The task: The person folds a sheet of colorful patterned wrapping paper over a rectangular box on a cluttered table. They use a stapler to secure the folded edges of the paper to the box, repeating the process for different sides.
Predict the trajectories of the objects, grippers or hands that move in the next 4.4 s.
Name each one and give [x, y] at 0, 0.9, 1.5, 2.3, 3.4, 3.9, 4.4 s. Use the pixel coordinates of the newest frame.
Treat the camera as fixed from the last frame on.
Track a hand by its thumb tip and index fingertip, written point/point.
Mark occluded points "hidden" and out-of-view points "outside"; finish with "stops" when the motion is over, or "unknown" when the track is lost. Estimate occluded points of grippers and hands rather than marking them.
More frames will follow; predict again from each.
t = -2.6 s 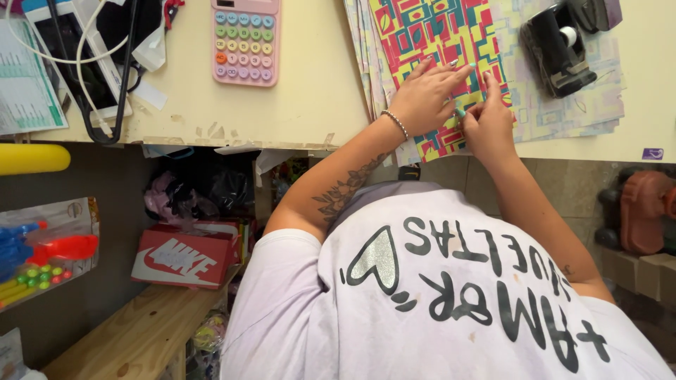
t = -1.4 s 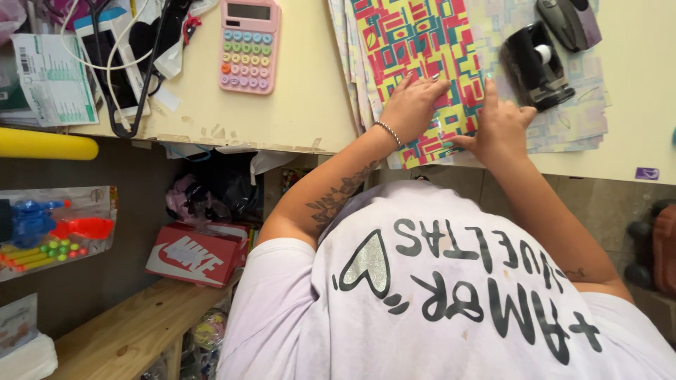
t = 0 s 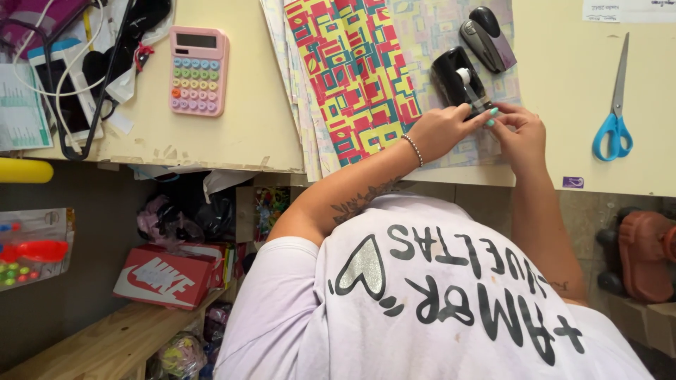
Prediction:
left hand: [465, 121]/[491, 111] [427, 109]/[465, 91] [353, 103]/[357, 69] [351, 100]/[360, 78] [355, 108]/[360, 61] [435, 129]/[443, 122] [466, 128]/[466, 107]
right hand: [488, 121]/[490, 126] [500, 120]/[507, 126] [377, 100]/[377, 83] [371, 93]/[383, 85] [375, 108]/[405, 102] [489, 97]/[491, 104] [474, 99]/[473, 107]

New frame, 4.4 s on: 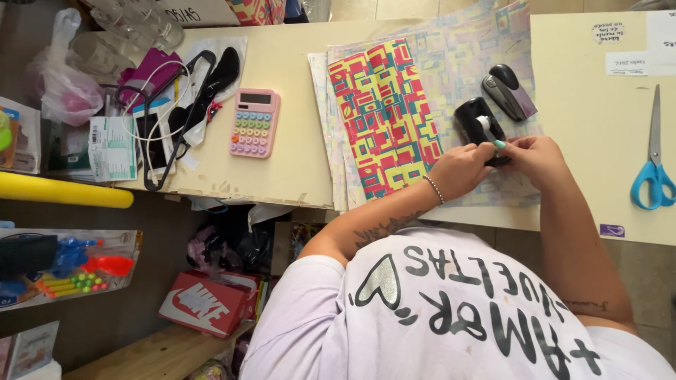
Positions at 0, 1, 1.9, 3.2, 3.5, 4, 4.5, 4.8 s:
folded colorful wrapping paper packet: [384, 118] [384, 118] [386, 125] [376, 124] [373, 123] [367, 122] [363, 119] [376, 127]
left hand: [492, 169]/[490, 151] [487, 164]/[507, 154] [369, 87]/[385, 73] [369, 102]/[377, 80] [368, 102]/[377, 79] [368, 103]/[377, 79] [369, 103]/[377, 78] [365, 97]/[370, 66]
right hand: [499, 143]/[500, 150] [508, 162]/[511, 165] [444, 145]/[445, 147] [382, 97]/[395, 87] [379, 91]/[400, 90] [377, 97]/[406, 88] [410, 138]/[436, 116] [426, 153]/[436, 145]

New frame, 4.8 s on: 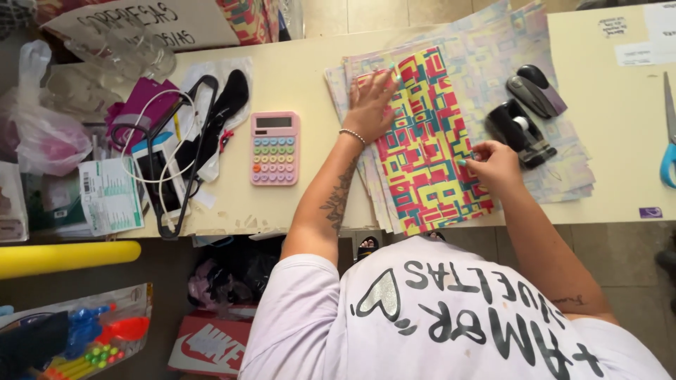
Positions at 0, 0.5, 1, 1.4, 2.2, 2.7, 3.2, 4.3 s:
folded colorful wrapping paper packet: [425, 142] [651, 100] outside outside outside stops
patterned wrapping paper sheet: [473, 106] [473, 106] [473, 106] [473, 106] [473, 127] [475, 126] [480, 117] [469, 134]
black tape dispenser: [520, 134] [520, 134] [520, 134] [520, 134] [537, 99] [625, 95] [632, 107] [632, 107]
gray and purple stapler: [537, 92] [537, 92] [537, 92] [537, 92] [568, 78] outside [672, 98] [672, 98]
left hand: [395, 111]/[399, 79] [398, 110]/[394, 77] [416, 125]/[422, 108] [442, 223]/[444, 192] [437, 220]/[431, 201] [412, 208]/[393, 186] [423, 199]/[419, 183] [438, 195]/[447, 171]
right hand: [465, 161]/[473, 151] outside outside [668, 130]/outside [529, 126]/[555, 98] [600, 116]/[653, 83] [495, 201]/[490, 164] [470, 195]/[469, 171]

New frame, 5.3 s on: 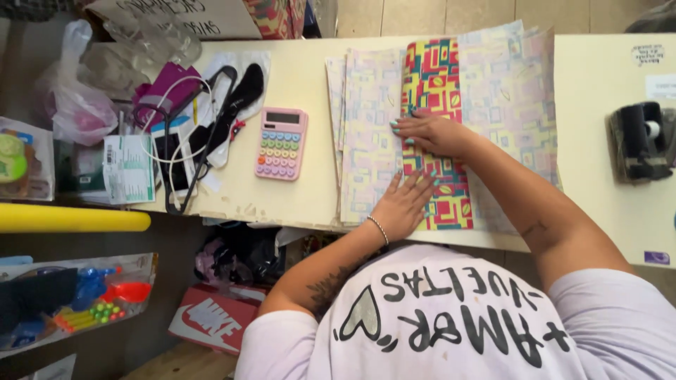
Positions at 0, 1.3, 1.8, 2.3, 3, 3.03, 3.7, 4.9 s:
patterned wrapping paper sheet: [470, 129] [473, 140] [476, 138] [473, 139] [445, 140] [444, 141] [446, 149] [442, 131]
left hand: [426, 211]/[437, 184] [425, 208]/[441, 183] [451, 217]/[461, 184] [448, 219]/[458, 185] [447, 220]/[456, 184] [447, 219]/[456, 184] [453, 214]/[466, 184] [466, 214]/[467, 179]
right hand: [407, 139]/[395, 132] [539, 229]/[559, 221] [551, 226]/[563, 217] [519, 214]/[548, 217] [470, 220]/[470, 204] [470, 221]/[468, 204] [465, 234]/[467, 204] [496, 132]/[475, 125]

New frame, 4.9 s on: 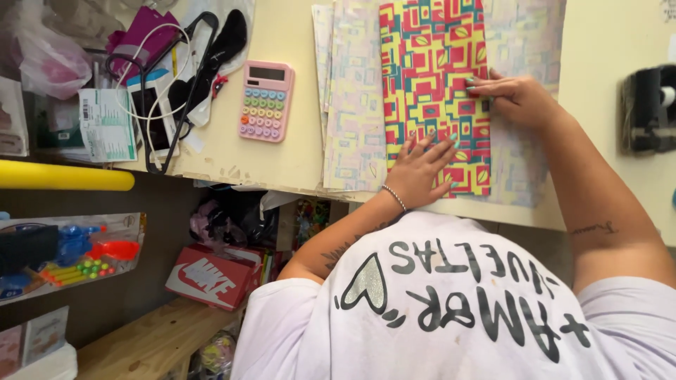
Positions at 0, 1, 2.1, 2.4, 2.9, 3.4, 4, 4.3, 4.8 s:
left hand: [453, 184]/[457, 147] [448, 182]/[452, 145] [450, 183]/[453, 147] [451, 183]/[454, 147] [468, 90]/[478, 74] [481, 54]/[491, 27] [476, 55]/[488, 27] [481, 58]/[485, 24] [490, 68]/[485, 23]
right hand: [492, 96]/[471, 88] [459, 56]/[466, 23] [454, 90]/[470, 55] [452, 102]/[470, 68] [457, 102]/[469, 75] [459, 100]/[471, 69] [454, 108]/[471, 77] [440, 127]/[473, 96] [444, 192]/[480, 158]

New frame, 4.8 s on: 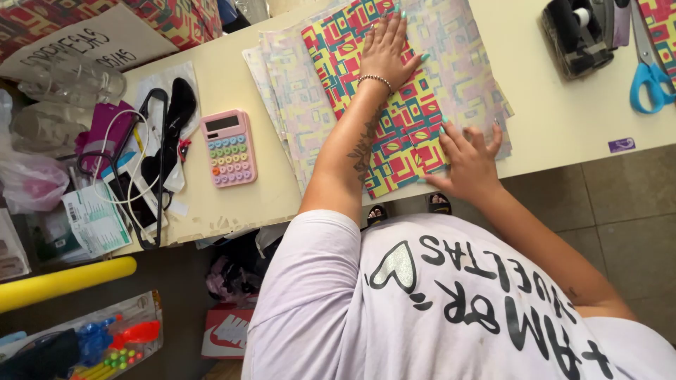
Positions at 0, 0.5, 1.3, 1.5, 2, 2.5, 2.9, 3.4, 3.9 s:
patterned wrapping paper sheet: [382, 97] [381, 99] [388, 91] [393, 96] [390, 107] [394, 127] [400, 130] [402, 115] [395, 118]
right hand: [423, 178]/[444, 136] [425, 195]/[439, 155] [419, 197]/[425, 144] [423, 198]/[428, 145] [442, 194]/[437, 158] [453, 192]/[453, 192] [455, 189]/[457, 188] [458, 174]/[458, 166] [441, 192]/[433, 189]

